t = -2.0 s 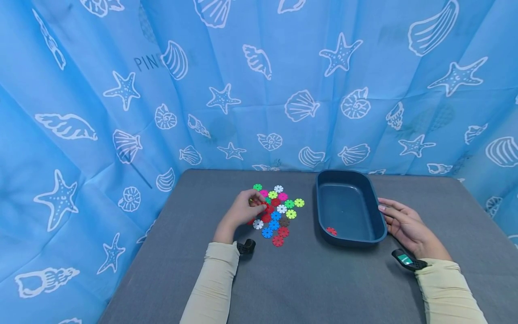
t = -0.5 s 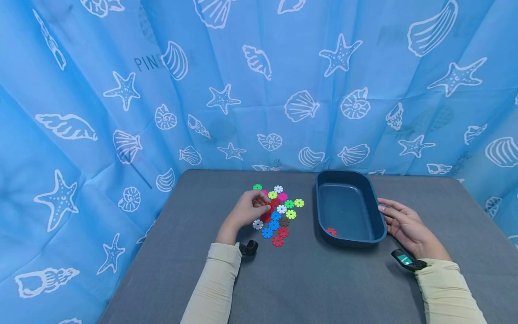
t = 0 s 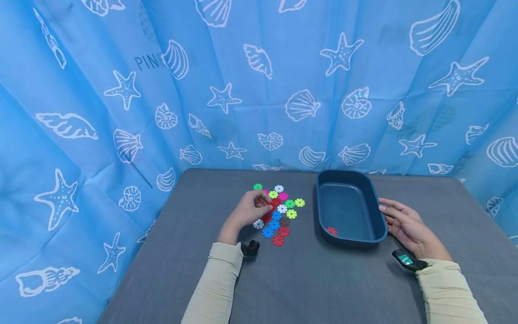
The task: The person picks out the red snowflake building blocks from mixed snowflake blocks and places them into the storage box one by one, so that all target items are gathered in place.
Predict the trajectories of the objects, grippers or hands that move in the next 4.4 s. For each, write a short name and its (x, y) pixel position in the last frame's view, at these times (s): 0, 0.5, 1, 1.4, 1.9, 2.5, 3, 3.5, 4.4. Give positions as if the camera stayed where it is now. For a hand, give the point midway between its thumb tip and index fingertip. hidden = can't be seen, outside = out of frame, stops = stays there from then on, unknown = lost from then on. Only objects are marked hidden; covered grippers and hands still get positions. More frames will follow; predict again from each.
red snowflake block: (270, 204) (271, 204) (272, 204) (275, 204) (279, 207) (283, 206) (293, 205) (305, 204) (324, 207)
left hand: (276, 206) (277, 206) (278, 205) (281, 205) (285, 207) (288, 206) (298, 204) (310, 202) (331, 205)

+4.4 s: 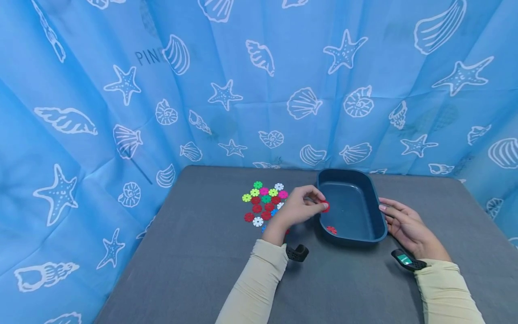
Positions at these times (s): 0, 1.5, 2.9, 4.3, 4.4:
red snowflake block: (325, 206) (331, 223) stops
left hand: (331, 204) (309, 204) (267, 207) (258, 214) (257, 214)

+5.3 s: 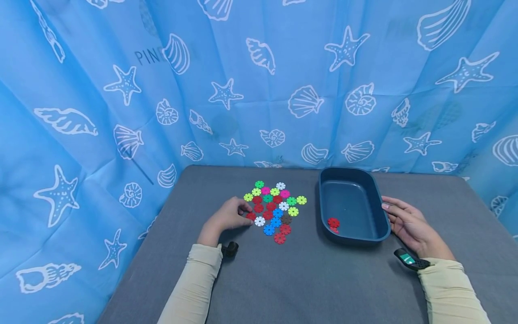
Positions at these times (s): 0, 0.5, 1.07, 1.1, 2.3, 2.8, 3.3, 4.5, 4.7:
red snowflake block: (251, 217) (251, 217) (251, 216) (251, 216) (252, 215) (252, 214) (253, 213) (257, 212) (259, 211)

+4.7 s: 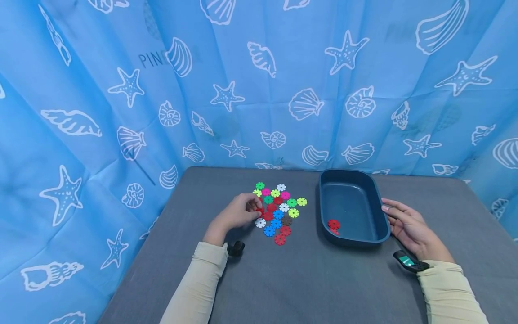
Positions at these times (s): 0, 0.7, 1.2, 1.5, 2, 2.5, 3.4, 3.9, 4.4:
red snowflake block: (260, 212) (271, 209) (284, 207) (289, 203) (296, 197) (302, 198) (313, 203) (315, 204) (318, 206)
left hand: (266, 213) (277, 211) (288, 208) (294, 204) (301, 198) (307, 197) (319, 200) (320, 201) (323, 202)

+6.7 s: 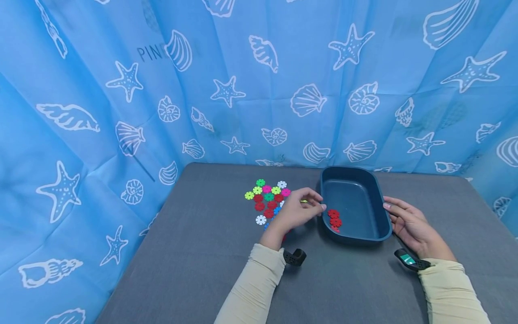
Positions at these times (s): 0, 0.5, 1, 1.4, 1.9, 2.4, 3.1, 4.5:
left hand: (329, 203) (321, 199) (311, 195) (306, 194) (298, 193) (290, 191) (280, 189) (267, 197)

